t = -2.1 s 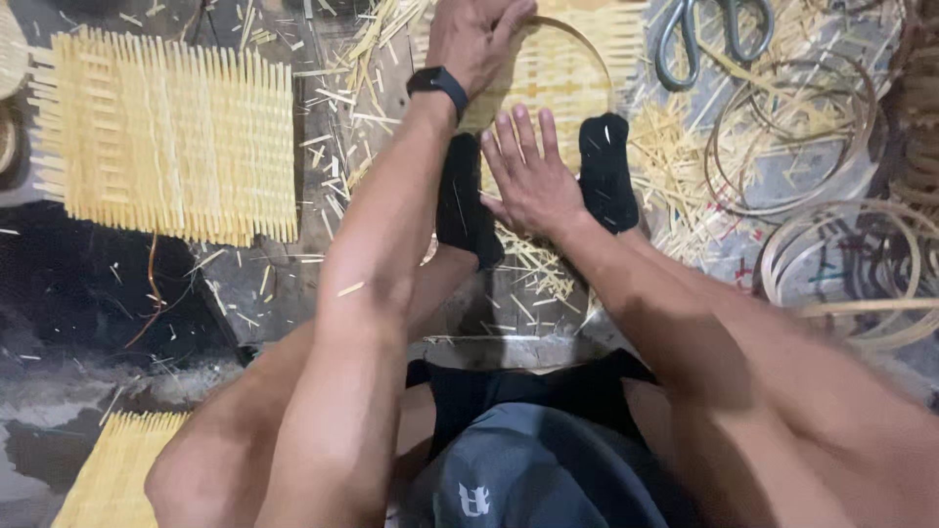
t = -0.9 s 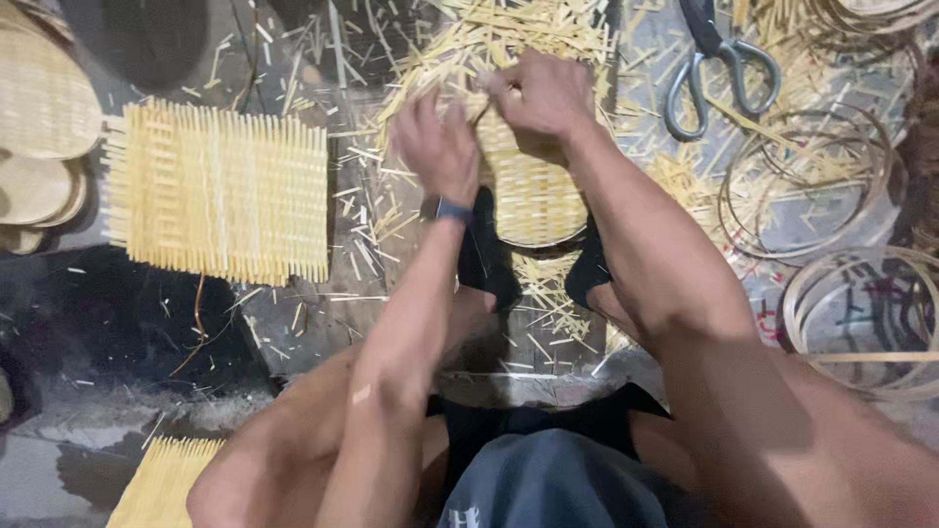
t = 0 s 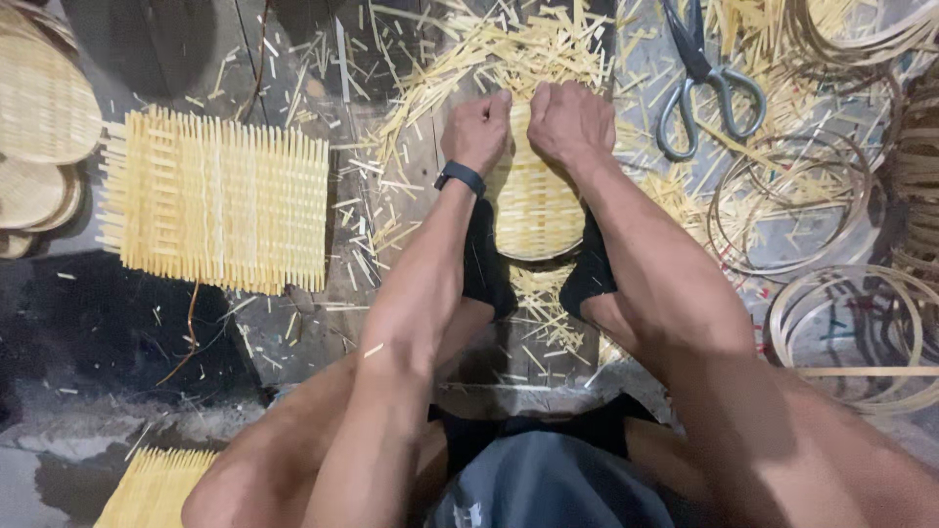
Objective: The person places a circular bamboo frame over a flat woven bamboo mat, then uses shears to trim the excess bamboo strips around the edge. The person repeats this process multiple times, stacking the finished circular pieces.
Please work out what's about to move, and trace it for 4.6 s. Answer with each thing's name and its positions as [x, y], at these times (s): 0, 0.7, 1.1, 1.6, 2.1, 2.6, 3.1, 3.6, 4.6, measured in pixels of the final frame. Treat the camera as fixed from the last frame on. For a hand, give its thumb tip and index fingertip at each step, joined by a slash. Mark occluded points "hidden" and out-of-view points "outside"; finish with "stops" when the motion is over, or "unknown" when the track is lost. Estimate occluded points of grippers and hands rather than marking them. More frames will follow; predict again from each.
large metal shears: [700, 76] [700, 76] [700, 76] [700, 76] [682, 70] [680, 118] [662, 173] [638, 153] [601, 131]
woven bamboo mat: [538, 188] [539, 172] [530, 182] [532, 172] [541, 167] stops
left hand: [505, 91]/[500, 113] [509, 214]/[523, 201] [438, 215]/[439, 204] [420, 181]/[421, 169] [561, 155]/[500, 152] [561, 201]/[522, 128] [558, 204]/[529, 125] [563, 205]/[539, 128] [547, 201]/[532, 133]
right hand: [541, 86]/[551, 114] [673, 191]/[693, 153] [480, 202]/[539, 129] [503, 193]/[537, 115] [619, 122]/[661, 85] [660, 171]/[666, 168] [629, 216]/[638, 215] [650, 170]/[675, 160] [629, 145]/[645, 134]

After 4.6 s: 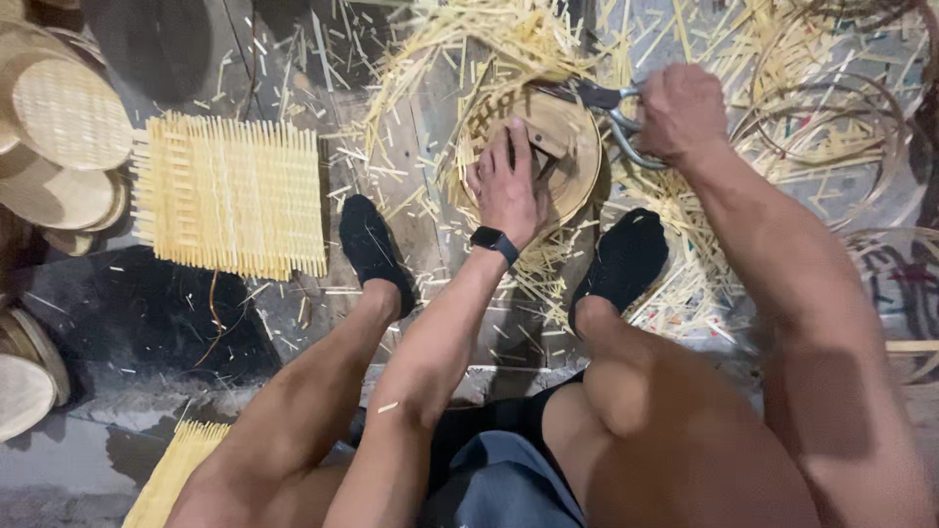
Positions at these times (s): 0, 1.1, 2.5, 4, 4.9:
large metal shears: [609, 103] [592, 106] [599, 111] [657, 63] [619, 117]
left hand: [541, 190]/[513, 122] [561, 182]/[474, 133] [562, 200]/[540, 110] [561, 203]/[556, 129] [559, 160]/[505, 116]
right hand: [641, 116]/[662, 101] [622, 123]/[656, 99] [643, 128]/[668, 107] [673, 96]/[687, 76] [629, 142]/[665, 118]

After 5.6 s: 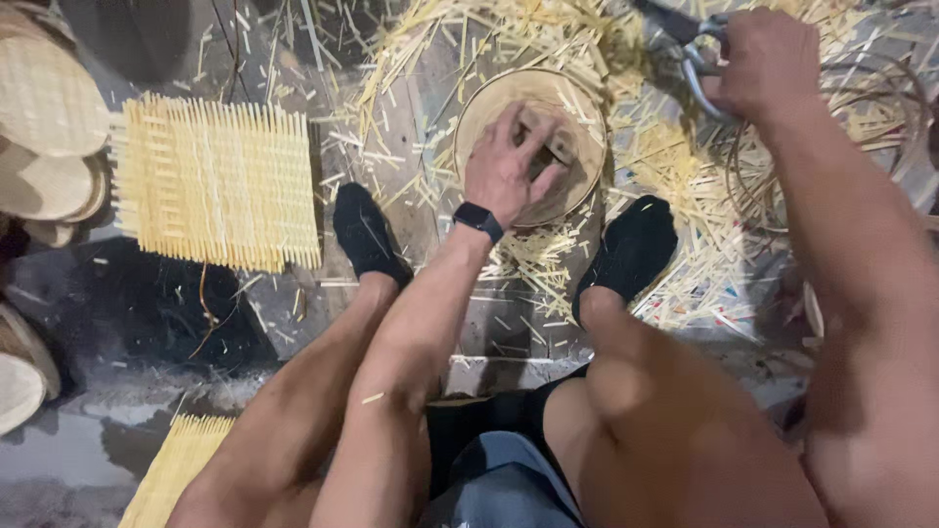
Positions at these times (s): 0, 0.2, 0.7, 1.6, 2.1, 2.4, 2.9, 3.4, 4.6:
large metal shears: [690, 35] [682, 85] [677, 71] [696, 56] stops
round wooden mold with handle: [531, 147] [525, 144] [526, 147] [547, 161] [550, 158] [537, 137] [544, 135] [566, 119] [667, 145]
circular bamboo frame: [531, 147] [525, 144] [524, 145] [546, 160] [550, 156] [538, 136] [543, 133] [548, 95] [516, 88]
woven bamboo mat: [531, 147] [525, 144] [524, 145] [546, 160] [550, 156] [538, 136] [543, 133] [548, 95] [516, 88]
left hand: [557, 168]/[549, 112] [528, 137]/[501, 110] [506, 118]/[477, 99] [502, 95]/[494, 88] [483, 163]/[479, 162] [503, 190]/[511, 180] [519, 200]/[518, 196] [524, 133]/[514, 90] [461, 176]/[480, 152]
right hand: [697, 67]/[733, 55] [681, 109]/[723, 91] [669, 102]/[706, 106] [615, 130]/[622, 133] [618, 157]/[616, 163] [604, 171]/[600, 177] [608, 163]/[612, 166] [554, 159]/[578, 120] [710, 181]/[692, 127]

